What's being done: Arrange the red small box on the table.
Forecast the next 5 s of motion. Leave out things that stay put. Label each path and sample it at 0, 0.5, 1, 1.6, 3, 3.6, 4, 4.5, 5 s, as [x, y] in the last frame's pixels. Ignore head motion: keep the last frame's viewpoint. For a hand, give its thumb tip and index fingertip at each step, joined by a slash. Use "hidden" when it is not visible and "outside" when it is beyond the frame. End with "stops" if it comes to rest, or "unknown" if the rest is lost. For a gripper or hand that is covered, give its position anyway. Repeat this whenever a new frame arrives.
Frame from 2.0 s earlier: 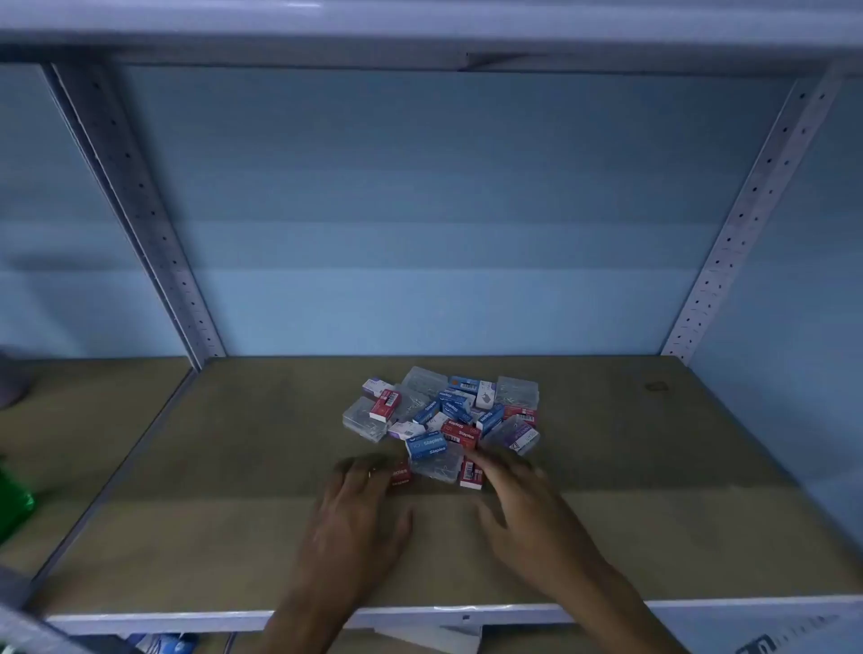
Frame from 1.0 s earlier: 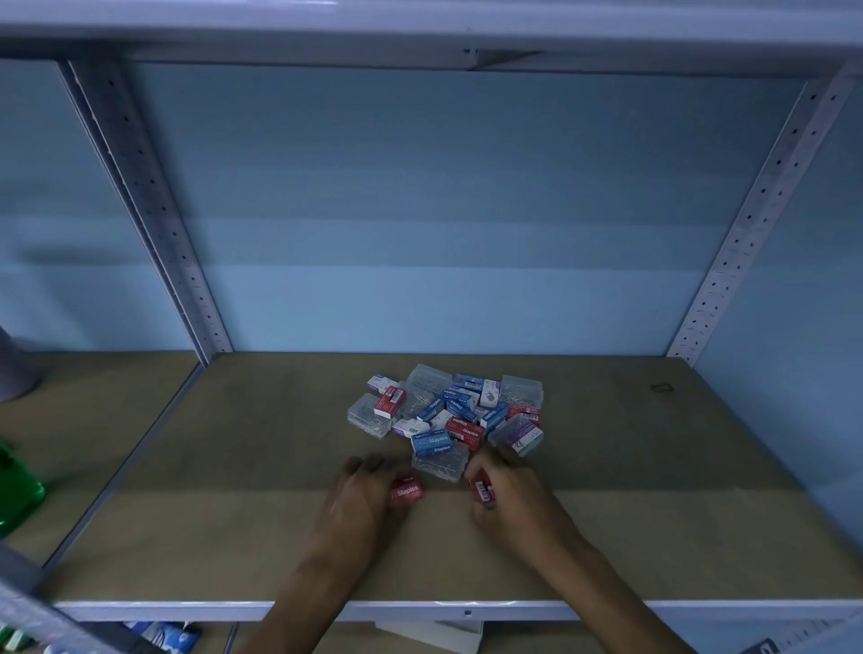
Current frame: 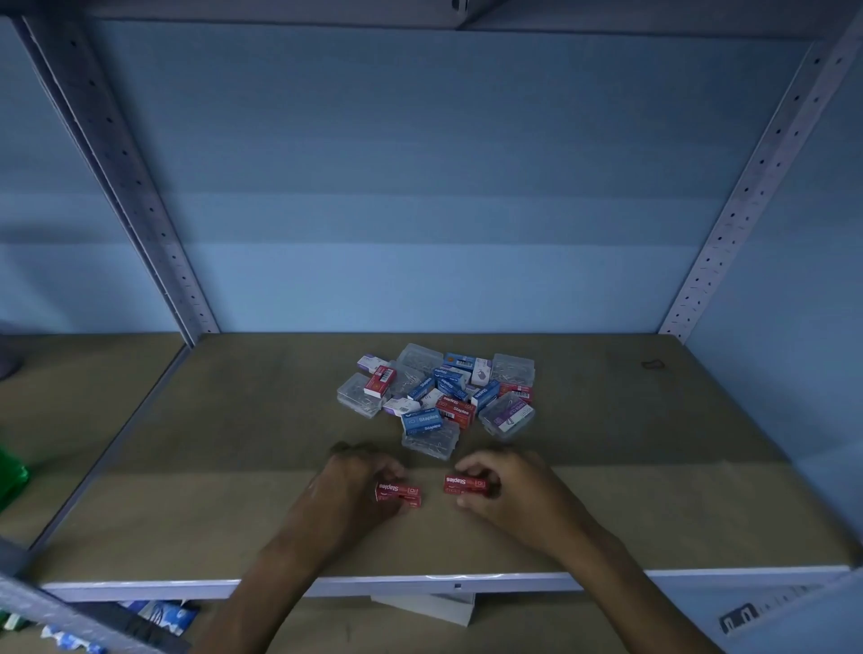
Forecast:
small red staples box: [396, 494] [463, 504] [488, 530] [490, 537] stops
small red staples box: [467, 484] [543, 501] [558, 528] [556, 535] stops
small blue staples box: [422, 422] [422, 422] [422, 422] [422, 422] [423, 422] [436, 471] [441, 493] stops
small blue staples box: [484, 395] [484, 395] [484, 395] [484, 395] [494, 388] [507, 468] [508, 485] [502, 473] [505, 484]
left hand: [412, 502]/[405, 481] [477, 514]/[470, 497] [508, 537]/[496, 522] [503, 516]/[485, 488] [412, 435]/[426, 410] [428, 484]/[441, 458] [438, 506]/[449, 488] [439, 498]/[443, 482] [440, 497]/[442, 483]
right hand: [458, 498]/[453, 471] [543, 509]/[533, 492] [558, 536]/[543, 516] [549, 519]/[541, 477] [484, 402]/[488, 379] [526, 478]/[483, 449] [544, 483]/[477, 472] [506, 479]/[494, 470] [511, 471]/[499, 454]

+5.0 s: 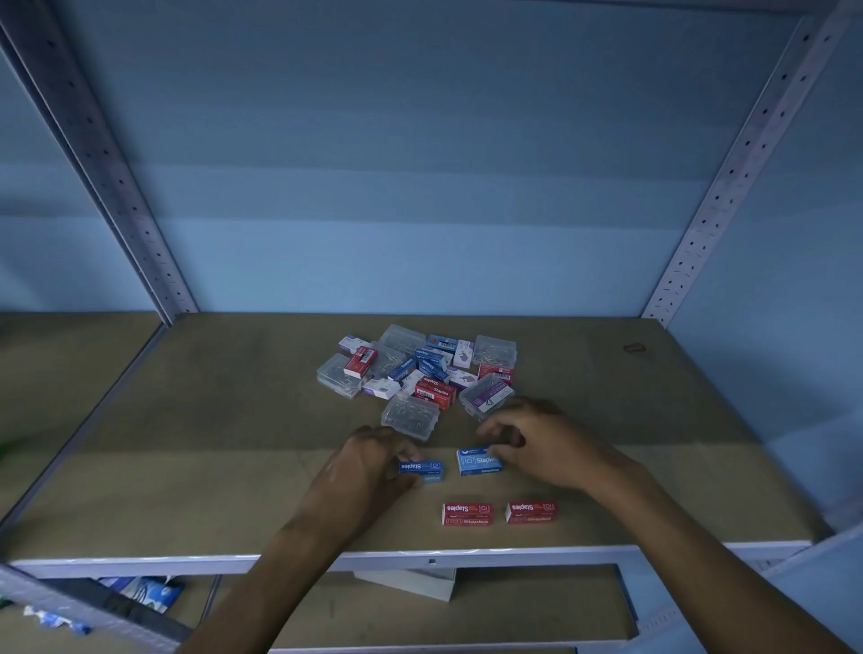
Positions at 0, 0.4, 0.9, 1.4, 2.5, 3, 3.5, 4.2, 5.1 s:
small blue staples box: [421, 469] [421, 470] [423, 472] [543, 462] [546, 473] [590, 512] stops
small blue staples box: [479, 461] [482, 467] [483, 465] [594, 477] [596, 465] [654, 506] stops
clear plastic case with purple label: [410, 417] [410, 417] [410, 417] [410, 417] [410, 417] [410, 417] [420, 420] [423, 412] [410, 447]
clear plastic case with purple label: [487, 396] [487, 396] [487, 396] [487, 396] [487, 396] [487, 396] [491, 397] [484, 411] [481, 444]
left hand: [417, 476]/[419, 462] [419, 478]/[421, 460] [426, 483]/[427, 465] [545, 468]/[547, 453] [553, 481]/[540, 449] [409, 443]/[422, 396] [402, 444]/[413, 406] [410, 411]/[421, 402] [411, 447]/[434, 400]
right hand: [489, 450]/[477, 434] [485, 478]/[485, 457] [483, 466]/[475, 455] [596, 478]/[586, 467] [598, 465]/[591, 442] [523, 421]/[524, 379] [461, 414]/[500, 379] [485, 440]/[471, 384] [479, 449]/[460, 394]

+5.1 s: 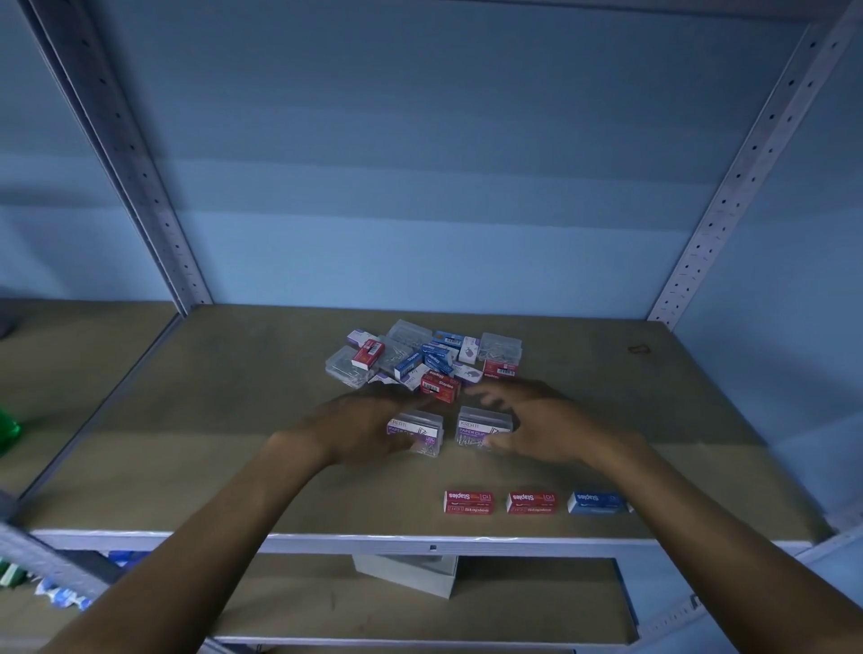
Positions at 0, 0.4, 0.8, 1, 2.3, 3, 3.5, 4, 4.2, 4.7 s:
small red staples box: [437, 391] [437, 391] [437, 391] [437, 391] [437, 391] [437, 391] [437, 391] [443, 393] [430, 396] [417, 428]
small red staples box: [441, 382] [441, 382] [441, 382] [441, 382] [441, 382] [441, 382] [441, 382] [453, 382] [459, 390] [482, 421]
clear plastic case with purple label: [415, 432] [367, 437] [210, 475] [171, 496] [192, 486] stops
clear plastic case with purple label: [484, 427] [467, 431] [339, 455] [285, 479] [258, 488] [263, 479] stops
left hand: [416, 435]/[439, 391] [359, 430]/[386, 408] [220, 465]/[250, 433] [179, 482]/[214, 451] [176, 485]/[211, 450] [349, 423]/[353, 398] [420, 394]/[439, 376] [430, 387]/[433, 384] [422, 393]/[427, 383] [403, 413]/[406, 407]
right hand: [482, 440]/[465, 386] [469, 436]/[458, 414] [345, 459]/[337, 429] [300, 483]/[285, 454] [272, 498]/[260, 462] [426, 429]/[418, 415] [475, 399]/[451, 374] [455, 393]/[452, 384] [474, 396]/[463, 385] [497, 427]/[491, 415]

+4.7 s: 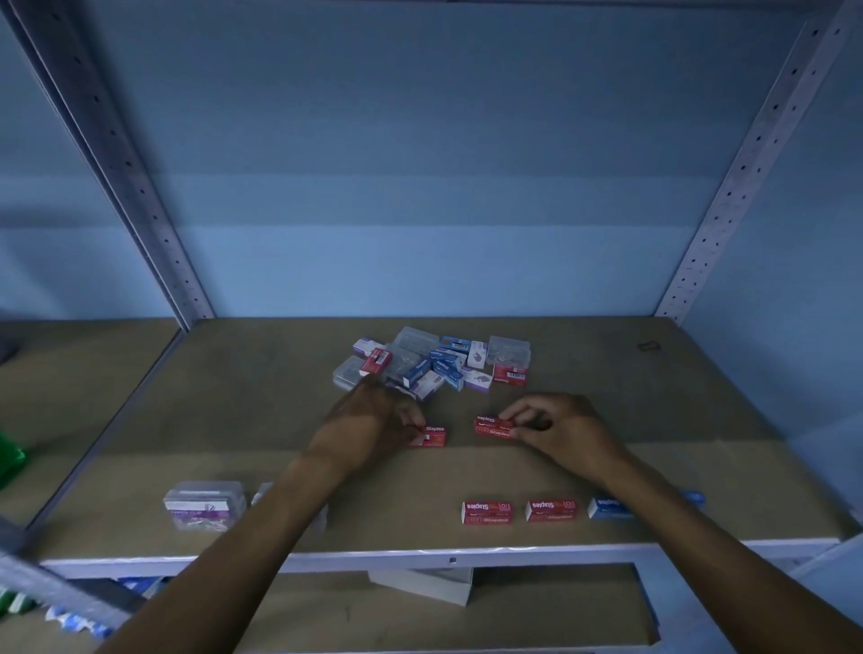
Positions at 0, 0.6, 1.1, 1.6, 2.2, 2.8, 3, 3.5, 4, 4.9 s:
small red staples box: [429, 437] [428, 455] [429, 458] [444, 427] [413, 457] [483, 473] [492, 478] [487, 479] [493, 480] [493, 476]
small red staples box: [495, 427] [493, 427] [494, 427] [493, 428] [492, 430] [531, 467] [542, 477] stops
left hand: [415, 423]/[417, 417] [421, 450]/[423, 442] [427, 459]/[431, 436] [442, 439]/[446, 425] [415, 462]/[418, 451] [484, 480]/[486, 470] [493, 488]/[493, 474] [487, 492]/[487, 473] [494, 518]/[490, 492] [493, 472]/[492, 464]
right hand: [511, 433]/[504, 421] [505, 430]/[499, 421] [504, 429]/[499, 420] [507, 431]/[500, 422] [507, 430]/[500, 422] [543, 466]/[533, 457] [553, 479]/[545, 469] [552, 480]/[543, 470] [555, 511]/[548, 493] [546, 474]/[540, 467]

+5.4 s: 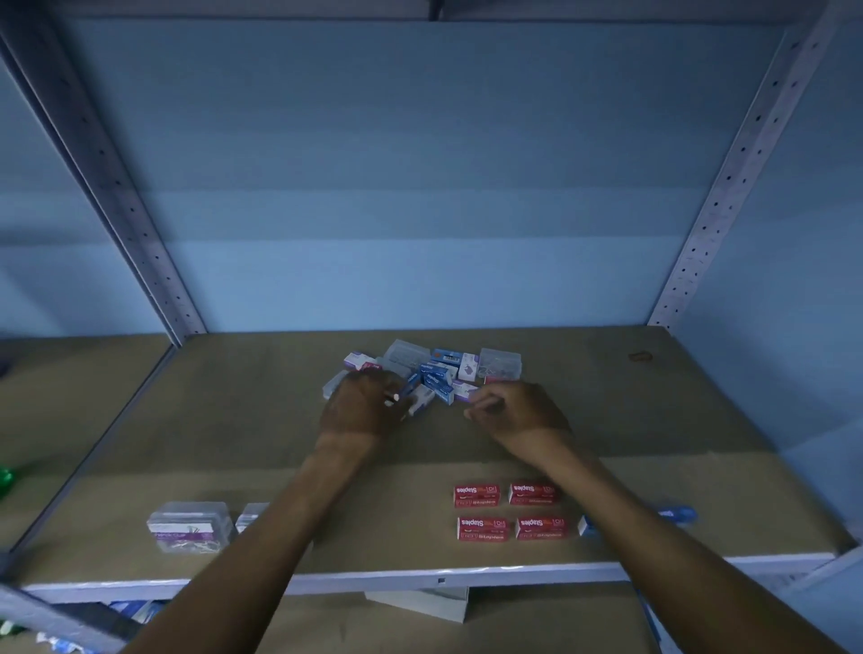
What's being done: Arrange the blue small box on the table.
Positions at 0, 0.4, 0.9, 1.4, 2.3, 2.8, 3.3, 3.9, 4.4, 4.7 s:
small blue staples box: [410, 384] [409, 382] [403, 386] [427, 457] [425, 467] [424, 439] [409, 460] [522, 437] [602, 483] [603, 488]
small blue staples box: [438, 387] [436, 384] [449, 399] [479, 454] [480, 453] [479, 454] [482, 455] [585, 455] [655, 487] [650, 487]
left hand: [412, 396]/[404, 395] [407, 393]/[396, 394] [389, 399]/[385, 404] [408, 459]/[405, 452] [439, 482]/[436, 447] [436, 452]/[432, 416] [406, 466]/[413, 451] [527, 437]/[522, 429] [607, 485]/[603, 478] [604, 490]/[605, 483]
right hand: [467, 410]/[469, 401] [442, 393]/[451, 395] [463, 397]/[462, 394] [493, 451]/[491, 444] [492, 450]/[490, 444] [493, 451]/[490, 445] [494, 453]/[492, 448] [596, 456]/[589, 445] [661, 487]/[653, 475] [656, 485]/[647, 473]

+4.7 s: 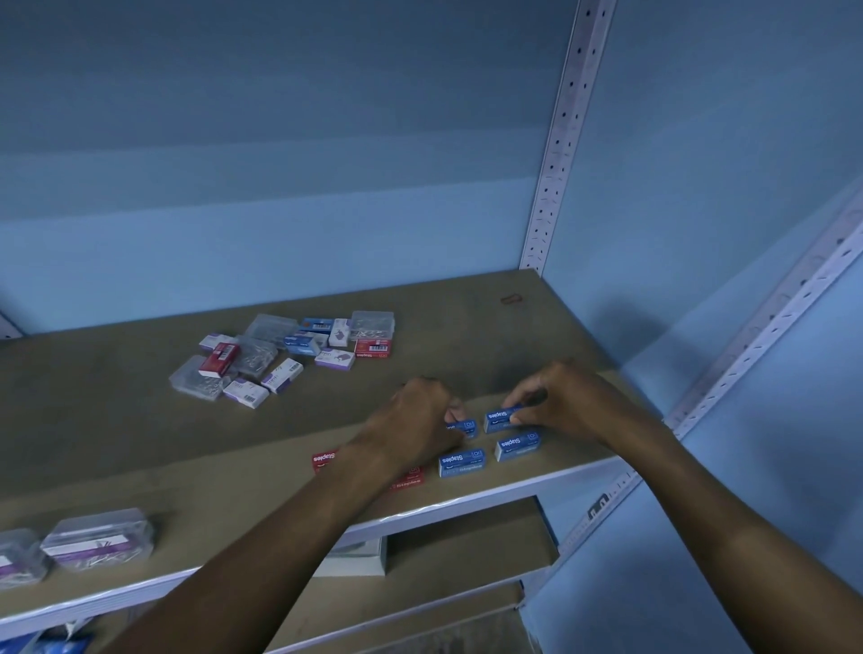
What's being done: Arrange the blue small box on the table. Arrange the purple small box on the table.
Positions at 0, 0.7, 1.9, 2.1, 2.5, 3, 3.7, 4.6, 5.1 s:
small blue staples box: [461, 429] [458, 426] hidden hidden hidden hidden hidden [436, 436] [436, 436]
small blue staples box: [502, 419] [500, 418] hidden hidden hidden hidden hidden [477, 426] [477, 426]
small purple and white box: [245, 392] [245, 392] [245, 392] [250, 392] [264, 422] [261, 429] [254, 434] [221, 499] [212, 521]
small purple and white box: [282, 375] [282, 375] [282, 375] [282, 375] [295, 399] [298, 405] [309, 415] [278, 477] [276, 503]
left hand: [461, 431]/[463, 423] [460, 428]/[458, 420] [245, 440]/[232, 385] [252, 442]/[242, 387] [238, 439]/[250, 399] [226, 445]/[223, 416] [239, 437]/[243, 425] [207, 492]/[220, 475] [189, 525]/[203, 510]
right hand: [509, 417]/[503, 407] [507, 421]/[499, 404] [303, 416]/[260, 370] [309, 416]/[260, 360] [300, 419]/[281, 392] [294, 422]/[285, 405] [309, 413]/[306, 416] [269, 479]/[272, 472] [262, 507]/[264, 492]

